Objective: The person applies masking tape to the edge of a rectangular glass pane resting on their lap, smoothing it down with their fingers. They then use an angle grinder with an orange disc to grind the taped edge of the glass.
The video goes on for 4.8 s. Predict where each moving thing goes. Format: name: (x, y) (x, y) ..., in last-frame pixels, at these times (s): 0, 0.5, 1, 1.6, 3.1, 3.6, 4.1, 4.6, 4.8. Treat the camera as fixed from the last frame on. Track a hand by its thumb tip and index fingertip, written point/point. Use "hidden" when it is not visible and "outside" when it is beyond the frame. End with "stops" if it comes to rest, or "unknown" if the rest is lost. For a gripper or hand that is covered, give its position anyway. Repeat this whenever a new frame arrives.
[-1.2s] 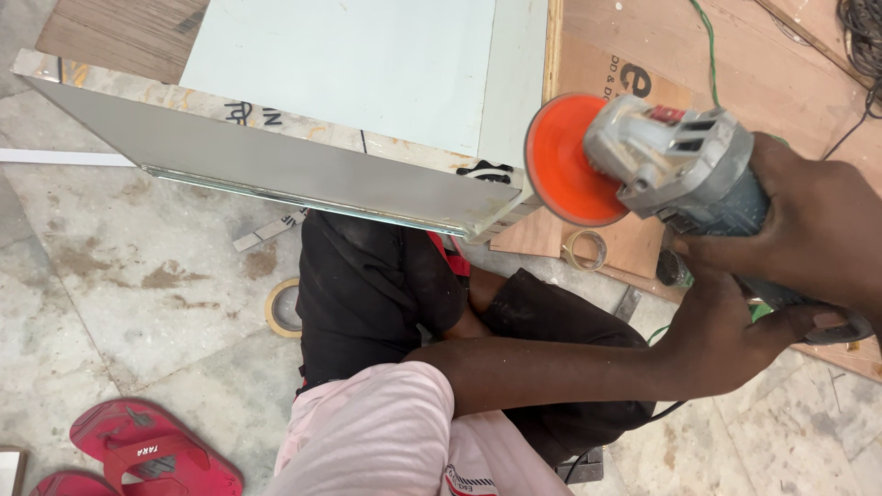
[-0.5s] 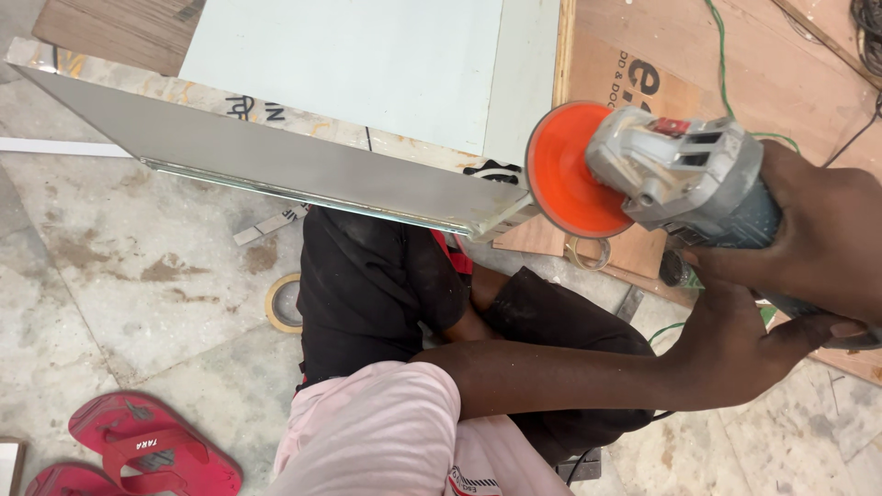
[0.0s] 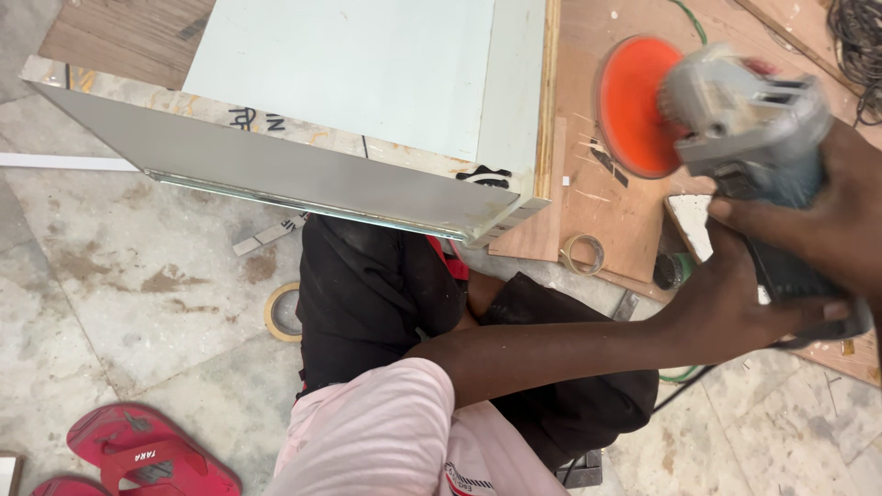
angle grinder with orange disc: (758, 158) outside outside (818, 177) (693, 104) (692, 110) (701, 101) outside (856, 463)
left hand: (839, 320)/(757, 212) (825, 474)/(835, 332) (761, 495)/(789, 396) (832, 328)/(826, 287) (760, 242)/(757, 239) (757, 243)/(755, 240) (756, 234)/(746, 230) (660, 374)/(671, 355) (604, 345)/(612, 332)
right hand: (722, 218)/(752, 142) (865, 360)/outside (815, 413)/(828, 403) (741, 230)/(800, 160) (682, 185)/(725, 99) (678, 193)/(719, 112) (684, 176)/(737, 101) (871, 407)/(852, 383) (805, 457)/(785, 433)

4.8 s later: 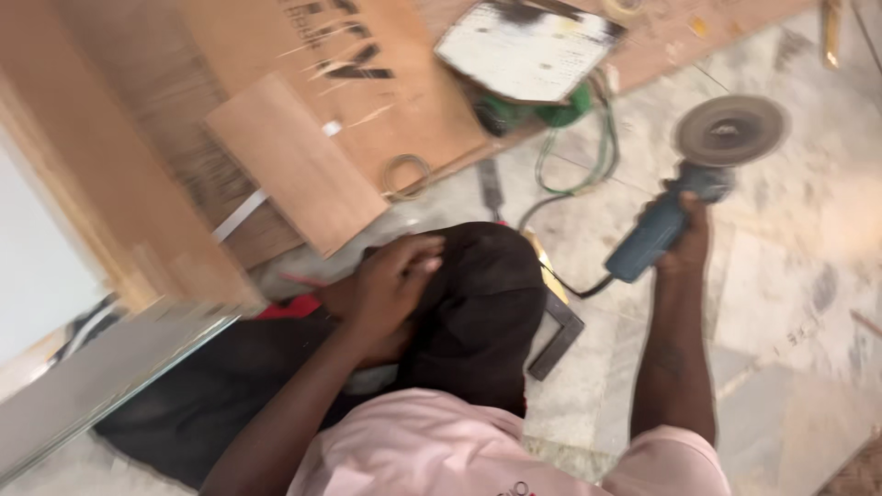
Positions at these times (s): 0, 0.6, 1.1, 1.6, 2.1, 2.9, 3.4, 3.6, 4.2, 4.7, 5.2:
angle grinder with orange disc: (682, 200) (671, 240) (681, 246) (666, 232) (629, 248) stops
left hand: (435, 261)/(437, 242) (379, 293)/(381, 279) (375, 290)/(379, 278) (385, 289)/(389, 275) (397, 354)/(394, 340) (204, 274)/(160, 220) (228, 244)/(200, 195) (231, 234)/(204, 187) (200, 194)/(199, 130) (215, 189)/(227, 146) (99, 312)/(4, 240)
right hand: (688, 193)/(668, 182) (662, 244)/(650, 240) (675, 251)/(664, 253) (666, 243)/(652, 249) (597, 237)/(598, 234) (226, 238)/(185, 194) (271, 195)/(241, 165) (283, 185)/(244, 171) (306, 189)/(272, 172) (315, 215)/(259, 183) (269, 260)/(277, 176)

